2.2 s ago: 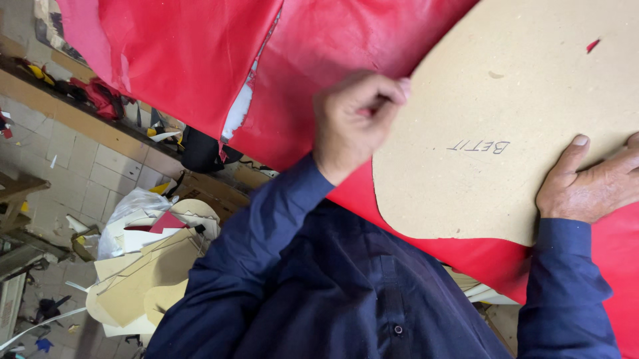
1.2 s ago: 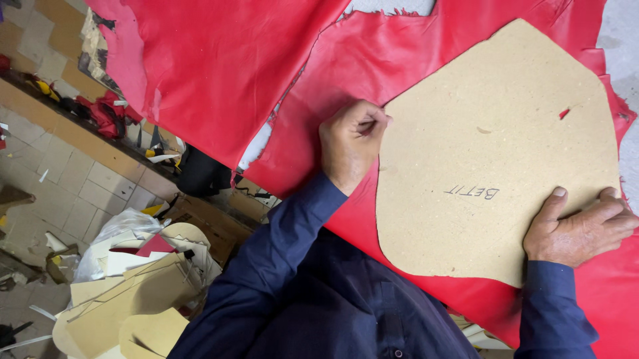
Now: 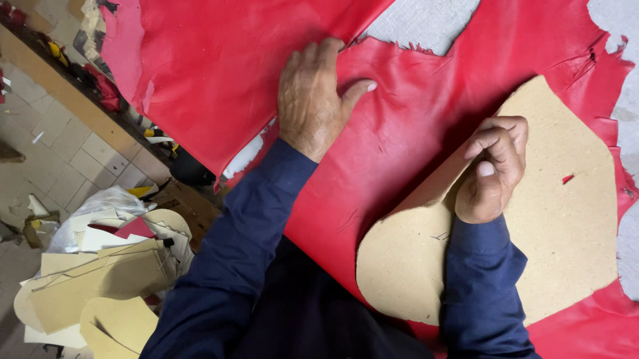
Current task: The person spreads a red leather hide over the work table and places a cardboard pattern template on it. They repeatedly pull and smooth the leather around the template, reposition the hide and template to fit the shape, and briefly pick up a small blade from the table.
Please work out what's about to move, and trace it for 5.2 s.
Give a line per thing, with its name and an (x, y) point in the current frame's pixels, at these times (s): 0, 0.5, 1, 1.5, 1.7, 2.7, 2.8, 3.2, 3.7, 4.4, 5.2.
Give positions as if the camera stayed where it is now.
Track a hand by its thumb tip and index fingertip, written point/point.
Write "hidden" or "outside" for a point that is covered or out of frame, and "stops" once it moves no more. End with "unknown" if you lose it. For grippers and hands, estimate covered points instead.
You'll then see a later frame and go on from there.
cardboard pattern template marked BETIT: (519, 204) (513, 196) (521, 201) (472, 189) (474, 189) (494, 193) (495, 193) (492, 201) (484, 238) (478, 213) (478, 215)
red leather hide with ragged edges: (439, 140) (424, 127) (431, 133) (398, 161) (398, 161) (363, 173) (364, 173) (365, 176) outside stops
left hand: (371, 81)/(333, 44) (357, 52)/(344, 41) (358, 47)/(343, 35) (344, 92)/(303, 99) (313, 138)/(267, 128) (291, 149)/(259, 153) (291, 149)/(260, 151) (288, 147)/(258, 149) (360, 207)/(366, 152) (348, 187)/(354, 131) (349, 187)/(364, 132)
right hand: (484, 170)/(469, 158) (443, 162)/(452, 140) (485, 195)/(483, 164) (509, 184)/(476, 153) (546, 196)/(492, 160) (403, 166)/(439, 135) (413, 170)/(452, 140) (476, 183)/(461, 137) (474, 216)/(477, 203) (485, 332)/(498, 321) (474, 326)/(492, 320)

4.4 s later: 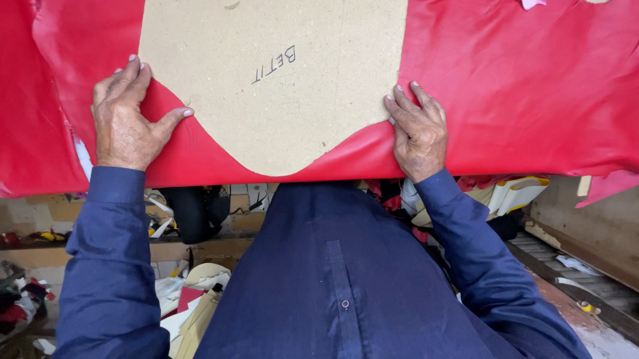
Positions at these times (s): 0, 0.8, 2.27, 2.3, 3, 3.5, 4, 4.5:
cardboard pattern template marked BETIT: (275, 35) (274, 36) (276, 19) (277, 18) (277, 20) (273, 19) (264, 28) (276, 28)
left hand: (191, 116)/(140, 73) (189, 115)/(144, 65) (191, 106)/(170, 34) (191, 106)/(171, 35) (193, 106)/(177, 31) (191, 107)/(174, 31) (187, 109)/(173, 34) (357, 132)/(381, 110)
right hand: (394, 117)/(387, 98) (380, 121)/(385, 102) (401, 127)/(432, 117) (399, 127)/(430, 119) (377, 123)/(409, 113) (351, 136)/(384, 129) (399, 125)/(434, 120) (395, 117)/(431, 98)

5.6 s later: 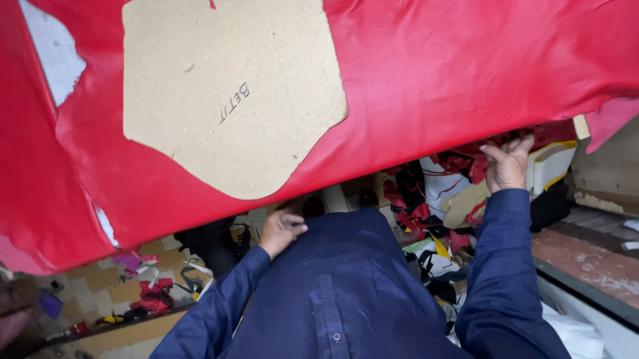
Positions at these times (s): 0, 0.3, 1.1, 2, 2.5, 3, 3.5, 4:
red leather hide with ragged edges: (384, 85) (369, 103) (402, 169) (398, 154) (393, 162) (387, 177) (381, 180) (401, 174)
left hand: (308, 221)/(296, 217) (287, 190)/(272, 174) (312, 267)/(297, 245) (305, 270)/(295, 258) (309, 271)/(302, 267) (311, 272)/(307, 275) (310, 273)/(307, 277) (307, 272)/(299, 266)
right hand: (480, 138)/(518, 107) (460, 131)/(459, 116) (527, 223)/(513, 198) (528, 222)/(516, 198) (528, 217)/(514, 197) (529, 217)/(516, 195) (526, 218)/(514, 194) (528, 223)/(514, 197)

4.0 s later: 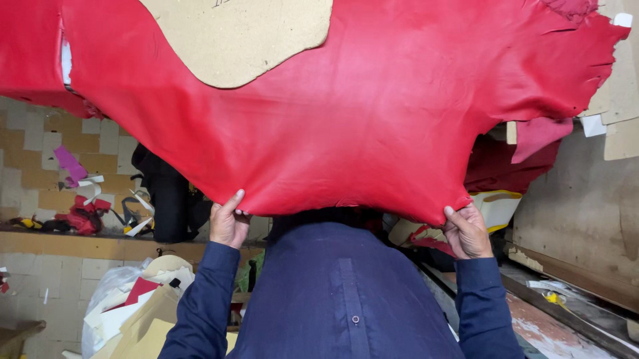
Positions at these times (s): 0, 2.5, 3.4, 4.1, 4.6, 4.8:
cardboard pattern template marked BETIT: (238, 20) outside (244, 13) (249, 3) outside (279, 23)
red leather hide with ragged edges: (349, 100) outside (344, 6) outside stops
left hand: (240, 191)/(236, 184) (224, 18)/outside outside (282, 15)/(290, 8) outside outside
right hand: (447, 206)/(444, 184) outside outside outside outside outside

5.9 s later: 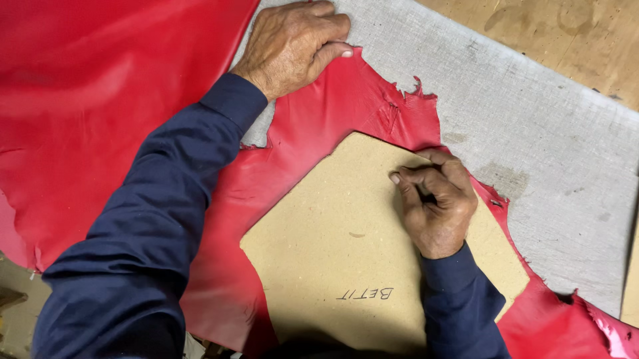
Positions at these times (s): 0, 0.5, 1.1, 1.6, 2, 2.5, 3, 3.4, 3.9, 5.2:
red leather hide with ragged edges: (300, 160) (296, 164) (244, 269) stops
left hand: (350, 51)/(335, 38) (311, 77)/(293, 54) outside/(282, 352) outside outside outside/(280, 338) outside outside outside/(290, 336) unknown
right hand: (397, 176)/(404, 175) (395, 173)/(398, 168) (410, 198)/(407, 170) (414, 190)/(413, 162) (414, 188)/(412, 159) (412, 193)/(411, 159) (408, 198)/(408, 164) (405, 199)/(407, 166) (406, 199)/(408, 165) (424, 188)/(416, 157)

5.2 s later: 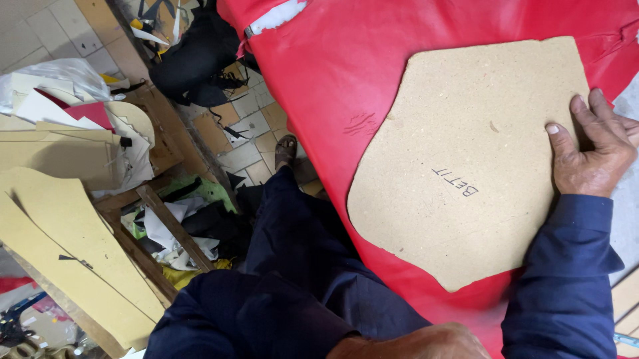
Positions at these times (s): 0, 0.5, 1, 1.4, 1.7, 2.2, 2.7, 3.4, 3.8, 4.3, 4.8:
cardboard pattern template marked BETIT: (469, 160) (469, 160) (469, 160) (469, 160) (469, 160) (469, 160) (469, 160) (469, 160) (469, 160) (482, 161) (482, 160)
red leather hide with ragged edges: (369, 95) (369, 95) (369, 95) (369, 95) (369, 95) (502, 306) (506, 300) (475, 305) (470, 309) stops
right hand: (546, 137)/(577, 103) (545, 136)/(578, 105) (538, 136)/(574, 108) (536, 132)/(576, 107) (563, 130)/(621, 102) (568, 178)/(582, 175) (579, 154)/(585, 160) (553, 245)/(559, 253) (549, 244)/(561, 234) (539, 251)/(549, 242) (546, 255)/(556, 245)

